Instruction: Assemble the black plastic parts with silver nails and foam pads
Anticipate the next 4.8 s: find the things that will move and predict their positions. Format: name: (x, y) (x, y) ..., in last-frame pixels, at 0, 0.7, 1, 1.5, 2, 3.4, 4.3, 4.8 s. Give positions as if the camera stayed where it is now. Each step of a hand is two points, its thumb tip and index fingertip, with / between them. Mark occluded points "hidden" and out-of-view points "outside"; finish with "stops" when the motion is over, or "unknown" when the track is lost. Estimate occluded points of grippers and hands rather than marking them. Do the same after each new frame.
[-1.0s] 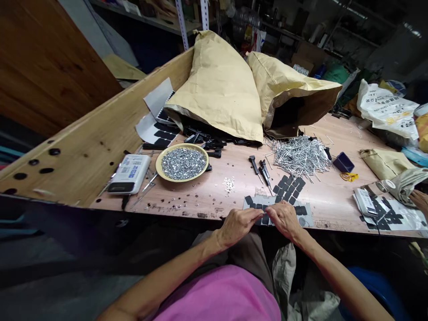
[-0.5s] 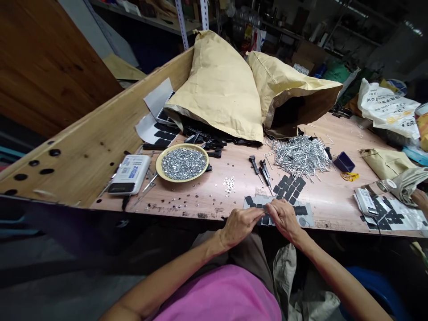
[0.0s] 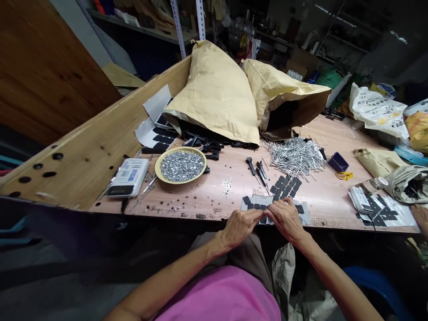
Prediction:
black plastic part with silver nail: (264, 213) (271, 244) (273, 255) hidden hidden hidden hidden hidden
left hand: (263, 216)/(266, 220) (285, 218)/(285, 219) (277, 223)/(276, 224) (275, 222)/(277, 216) (267, 216)/(269, 212) (265, 204)/(268, 201) (275, 176)/(276, 178) (222, 174)/(221, 178)
right hand: (265, 209)/(268, 215) (277, 228)/(263, 233) (270, 231)/(261, 234) (303, 223)/(303, 224) (307, 223)/(304, 223) (306, 233)/(304, 235) (270, 193)/(266, 195) (234, 178)/(232, 181)

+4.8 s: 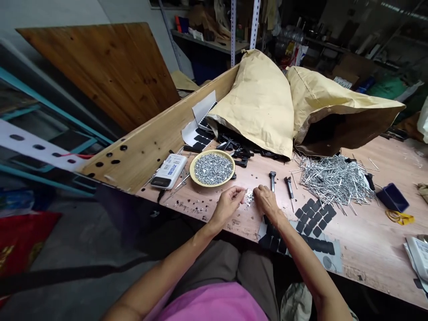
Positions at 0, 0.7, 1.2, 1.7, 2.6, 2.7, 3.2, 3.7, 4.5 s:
black plastic part with silver nail: hidden hidden (259, 219) (266, 223) (295, 256) (295, 256) (303, 274) (305, 273) (305, 264)
left hand: (249, 191)/(247, 194) (245, 208)/(246, 206) (265, 217)/(266, 217) (272, 223)/(273, 215) (293, 253)/(291, 258) (293, 254)/(292, 258) (308, 275)/(296, 277) (311, 269)/(298, 271) (301, 263)/(299, 265)
right hand: (258, 194)/(255, 195) (257, 192)/(252, 191) (266, 211)/(274, 212) (274, 222)/(271, 225) (297, 254)/(295, 254) (297, 253)/(295, 255) (304, 272)/(298, 268) (307, 265)/(300, 263) (307, 260)/(302, 261)

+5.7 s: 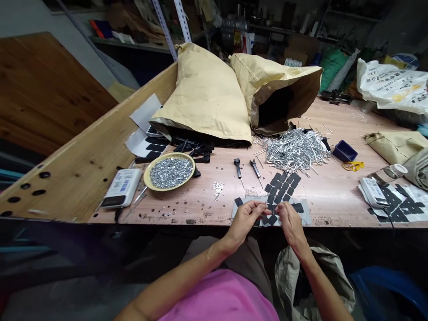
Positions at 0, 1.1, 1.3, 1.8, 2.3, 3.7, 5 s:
black plastic part with silver nail: (266, 212) hidden hidden hidden hidden (309, 258) hidden
black plastic part with silver nail: (238, 168) (226, 171) (228, 176) (235, 197) (232, 206) (242, 211) (219, 198)
left hand: (268, 205)/(268, 209) (241, 178)/(243, 181) (247, 179)/(251, 181) (261, 193)/(265, 194) (260, 201)/(265, 201) (249, 207)/(254, 205) (220, 198)/(228, 192)
right hand: (278, 204)/(273, 215) (303, 213)/(304, 212) (303, 198)/(305, 200) (306, 188)/(307, 190) (297, 204)/(298, 204) (318, 268)/(314, 261) (227, 189)/(233, 186)

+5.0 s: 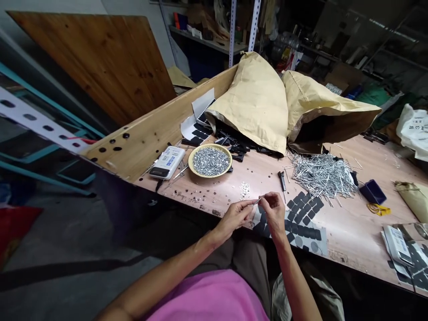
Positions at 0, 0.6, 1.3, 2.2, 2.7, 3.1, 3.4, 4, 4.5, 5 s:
black plastic part with silver nail: (253, 204) (275, 223) (287, 241) (290, 237) hidden hidden hidden hidden hidden hidden
black plastic part with silver nail: (282, 181) (282, 181) (282, 181) (282, 181) (282, 181) (286, 180) (286, 191) (288, 230) (278, 231) (281, 231)
left hand: (257, 205)/(259, 201) (277, 228)/(278, 218) (287, 242)/(289, 245) (298, 225)/(297, 228) (282, 192)/(283, 195) (281, 194)/(282, 196) (289, 196)/(290, 200) (294, 231)/(290, 229) (283, 231)/(278, 231) (286, 232)/(281, 232)
right hand: (262, 198)/(266, 197) (283, 227)/(280, 224) (293, 239)/(286, 241) (292, 235)/(286, 230) (324, 216)/(321, 217) (326, 213)/(322, 214) (318, 232)/(316, 235) (328, 247)/(325, 252) (324, 214)/(321, 215) (318, 236)/(313, 241)

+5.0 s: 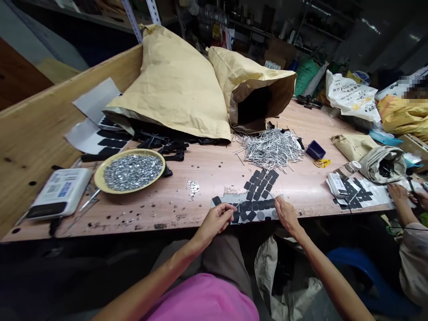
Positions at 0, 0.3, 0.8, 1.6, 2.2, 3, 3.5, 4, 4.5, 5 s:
black plastic part with silver nail: (229, 210) (225, 215) (196, 216) (190, 206) (200, 212) (198, 246) (205, 239) (210, 240) (221, 228) (225, 225)
left hand: (236, 209)/(235, 211) (233, 212)/(234, 212) (198, 212)/(203, 209) (186, 205)/(196, 199) (199, 211)/(208, 203) (201, 246)/(211, 241) (199, 246)/(214, 234) (210, 242)/(214, 250) (216, 234)/(224, 234) (222, 227)/(230, 227)
right hand: (275, 200)/(273, 206) (282, 221)/(279, 228) (250, 220)/(247, 216) (194, 193)/(200, 191) (207, 205)/(207, 202) (208, 245)/(197, 240) (210, 232)/(206, 233) (208, 242)/(210, 242) (219, 227)/(221, 231) (226, 222)/(223, 223)

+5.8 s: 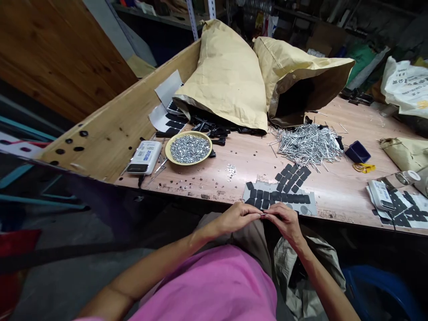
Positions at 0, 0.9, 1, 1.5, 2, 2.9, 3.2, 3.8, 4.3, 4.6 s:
black plastic part with silver nail: (263, 214) (267, 209) (268, 206) (270, 200) (274, 204) (271, 213) (272, 213) (275, 213) (278, 213) (274, 206)
left hand: (262, 216)/(267, 219) (267, 210)/(271, 213) (266, 206)/(271, 210) (269, 202)/(275, 202) (269, 205)/(274, 204) (267, 213)/(272, 214) (267, 215)/(273, 213) (268, 213)/(272, 215) (270, 215)/(273, 215) (278, 202)/(279, 206)
right hand: (265, 215)/(262, 214) (270, 207)/(265, 210) (272, 204)/(265, 205) (276, 198)/(269, 196) (280, 205)/(272, 201) (277, 213)/(269, 211) (277, 215)/(270, 212) (281, 214)/(275, 215) (282, 211)/(280, 224) (291, 202)/(283, 214)

